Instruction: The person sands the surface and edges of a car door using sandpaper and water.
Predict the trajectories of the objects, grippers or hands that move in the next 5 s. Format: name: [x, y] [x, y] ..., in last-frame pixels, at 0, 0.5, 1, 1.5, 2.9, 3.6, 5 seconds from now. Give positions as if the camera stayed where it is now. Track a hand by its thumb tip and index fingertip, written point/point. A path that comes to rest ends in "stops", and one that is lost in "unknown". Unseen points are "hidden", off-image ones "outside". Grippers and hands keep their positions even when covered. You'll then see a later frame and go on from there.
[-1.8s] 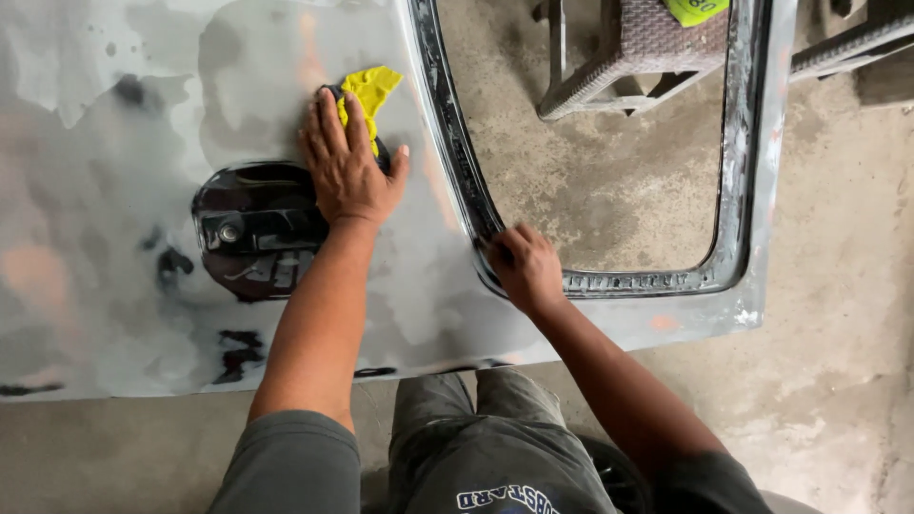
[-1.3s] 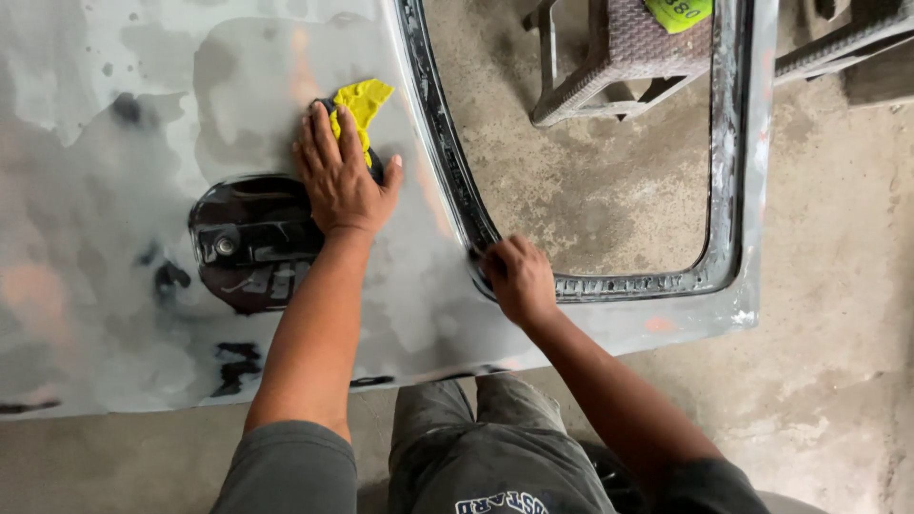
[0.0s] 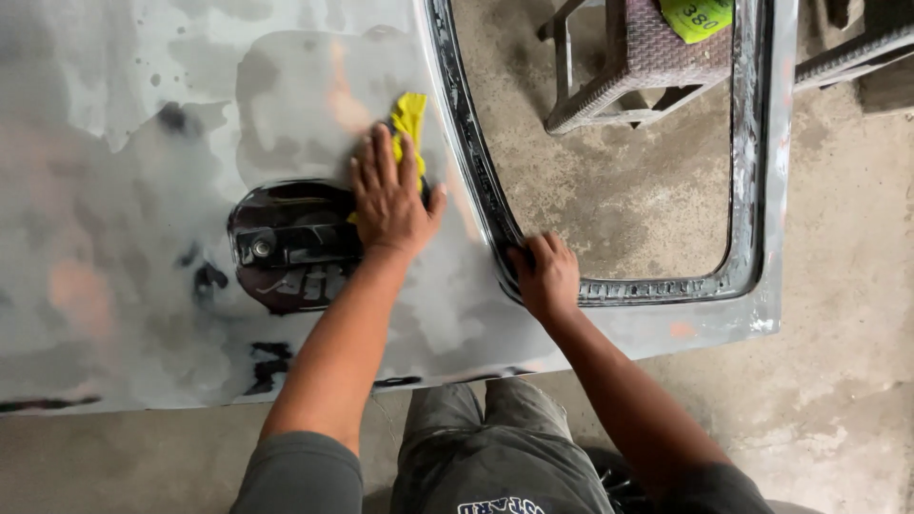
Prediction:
yellow and black rag: [406, 147] [447, 208] [487, 261] [546, 333] [426, 446] [314, 483] [361, 463]
dark sandpaper pad: [520, 258] [524, 261] [563, 282] [585, 289] [539, 310] [484, 326] [552, 342]
left hand: [440, 185]/[399, 132] [462, 221]/[461, 176] [521, 275]/[511, 235] [544, 291]/[527, 252] [469, 361]/[473, 322] [405, 372]/[392, 332] [388, 359]/[362, 326]
right hand: [514, 256]/[522, 250] [515, 262]/[525, 257] [553, 283]/[568, 275] [580, 290]/[587, 276] [537, 308]/[550, 295] [483, 328]/[502, 304] [517, 378]/[543, 327]

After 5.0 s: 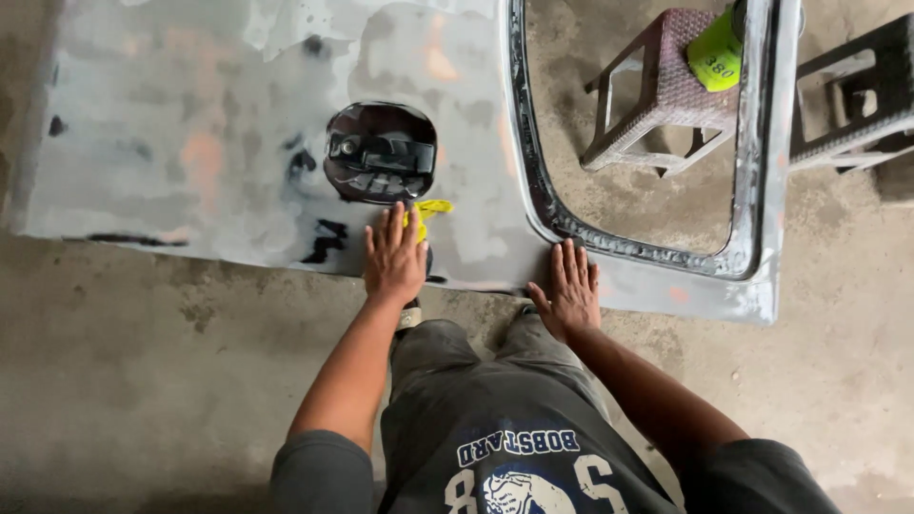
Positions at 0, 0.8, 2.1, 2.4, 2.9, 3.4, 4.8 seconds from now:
yellow and black rag: [414, 228] [371, 198] [392, 183] [400, 179] stops
dark sandpaper pad: [566, 257] [472, 232] [506, 215] [520, 214] stops
left hand: [427, 245]/[414, 210] [409, 232]/[396, 196] [462, 248]/[463, 208] [485, 271]/[489, 221] [479, 221]/[495, 188] [483, 154]/[484, 106] [492, 173]/[502, 127]
right hand: [530, 285]/[559, 245] [433, 270]/[464, 226] [477, 250]/[488, 210] [492, 240]/[505, 207] [490, 241]/[506, 203] [478, 247]/[495, 208] [488, 245]/[501, 208]

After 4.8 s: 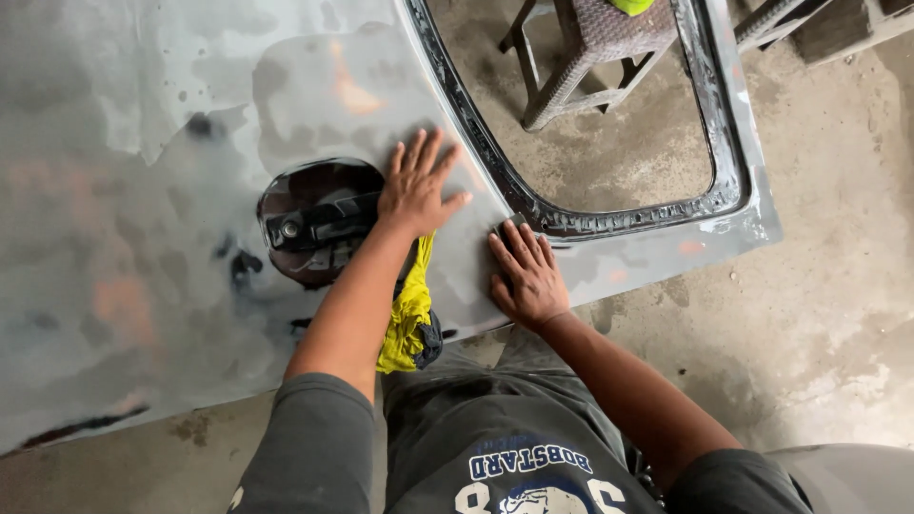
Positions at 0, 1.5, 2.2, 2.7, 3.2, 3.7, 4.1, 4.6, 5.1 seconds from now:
yellow and black rag: [411, 311] [389, 310] [432, 195] [393, 98] [427, 106] [292, 304] [230, 294] [309, 258] [354, 209]
dark sandpaper pad: [513, 238] [511, 232] [510, 228] [513, 232] [522, 244] [441, 212] [471, 239] [479, 200] [420, 167]
left hand: [468, 200]/[459, 146] [436, 350]/[421, 301] [474, 256]/[467, 219] [438, 150]/[424, 109] [451, 149]/[442, 109] [363, 327]/[349, 288] [341, 318]/[318, 279] [394, 305]/[379, 264] [421, 285]/[407, 245]
right hand: [495, 281]/[494, 236] [492, 279]/[498, 228] [493, 279]/[497, 228] [495, 289]/[497, 239] [502, 299]/[512, 245] [415, 271]/[428, 215] [444, 297]/[458, 244] [454, 253]/[468, 203] [414, 225]/[411, 171]

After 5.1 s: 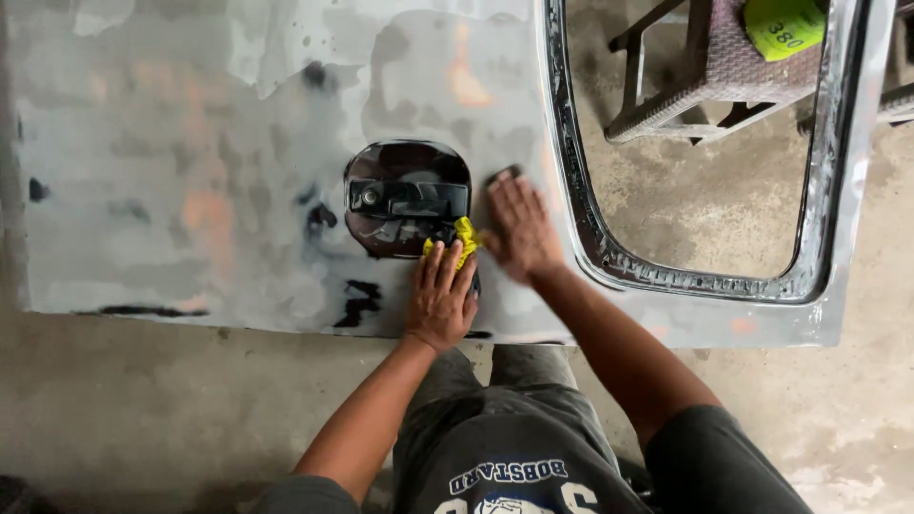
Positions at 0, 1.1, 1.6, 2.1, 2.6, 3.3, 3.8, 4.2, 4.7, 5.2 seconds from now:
yellow and black rag: [454, 244] [365, 293] [385, 299] [447, 299] [396, 290] [380, 289] [414, 284] [418, 286] [445, 286] [416, 280]
dark sandpaper pad: [504, 183] [449, 299] [467, 313] [508, 313] [460, 280] [514, 301] [533, 311] [481, 300] [495, 257] [486, 230]
left hand: [473, 294]/[471, 255] [379, 329]/[374, 290] [400, 331]/[398, 300] [465, 323]/[458, 290] [416, 317]/[403, 283] [403, 315]/[389, 280] [435, 316]/[427, 278] [442, 319]/[431, 279] [463, 329]/[463, 294] [432, 322]/[423, 283]
right hand: [482, 236]/[495, 184] [431, 352]/[438, 304] [441, 360]/[457, 313] [493, 372]/[497, 320] [430, 342]/[447, 280] [496, 352]/[510, 297] [509, 365]/[525, 310] [458, 346]/[478, 293] [470, 302]/[481, 258] [450, 276]/[475, 225]

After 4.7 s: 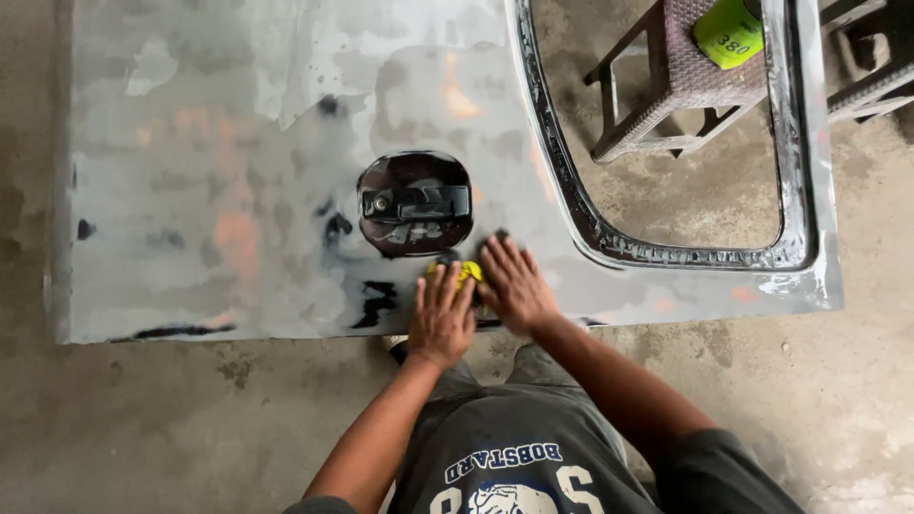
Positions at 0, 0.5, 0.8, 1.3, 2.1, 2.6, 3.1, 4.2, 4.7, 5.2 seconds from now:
yellow and black rag: [454, 273] [427, 268] [349, 257] [441, 235] [338, 232] [309, 229] [313, 235] [319, 232] [328, 229] [327, 229]
dark sandpaper pad: [498, 244] [488, 220] [525, 251] [534, 242] [511, 241] [369, 239] [392, 243] [405, 231] [385, 239] [443, 234]
left hand: [475, 313]/[472, 278] [445, 306]/[434, 270] [375, 276]/[346, 252] [463, 256]/[454, 232] [364, 256]/[342, 227] [331, 272]/[313, 234] [334, 275]/[317, 235] [341, 285]/[329, 244] [346, 287]/[338, 247] [362, 278]/[341, 239]
right hand: [479, 288]/[485, 247] [458, 265]/[477, 217] [509, 296]/[517, 249] [512, 287]/[525, 241] [483, 287]/[502, 238] [334, 271]/[366, 231] [363, 277]/[393, 232] [367, 262]/[403, 223] [347, 264]/[377, 228] [408, 270]/[429, 226]

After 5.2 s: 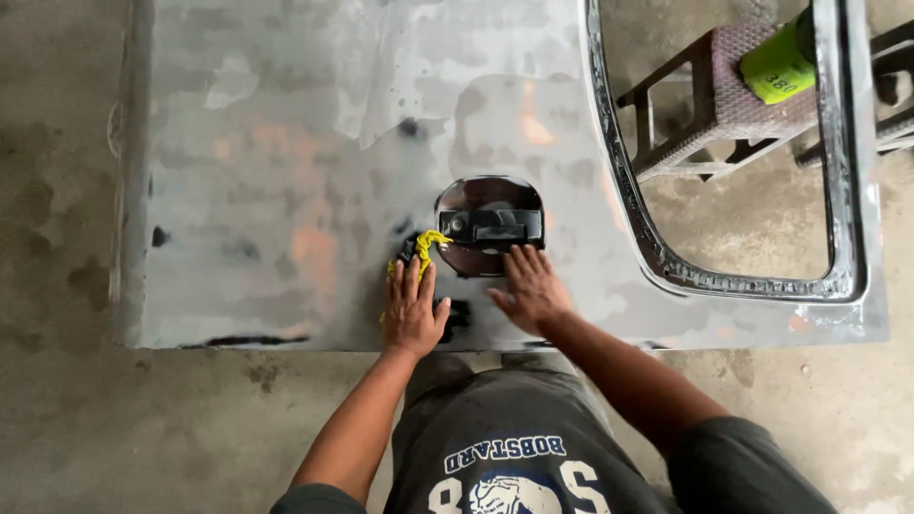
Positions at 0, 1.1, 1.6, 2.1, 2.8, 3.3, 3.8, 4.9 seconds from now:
yellow and black rag: [417, 251] [426, 252] [424, 252] [426, 250] [492, 261] [468, 268] [524, 263] [532, 285]
dark sandpaper pad: [524, 258] [518, 258] [523, 255] [520, 253] [566, 267] [590, 232] [590, 199] [612, 297]
left hand: [447, 299]/[430, 261] [446, 293]/[436, 259] [445, 294]/[434, 258] [445, 294]/[434, 259] [507, 305]/[507, 267] [487, 308]/[479, 270] [554, 301]/[542, 266] [553, 328]/[548, 289]
right hand: [491, 292]/[509, 250] [476, 290]/[503, 251] [483, 290]/[509, 249] [483, 294]/[505, 249] [538, 312]/[556, 267] [562, 280]/[574, 233] [562, 255]/[574, 208] [578, 340]/[600, 296]

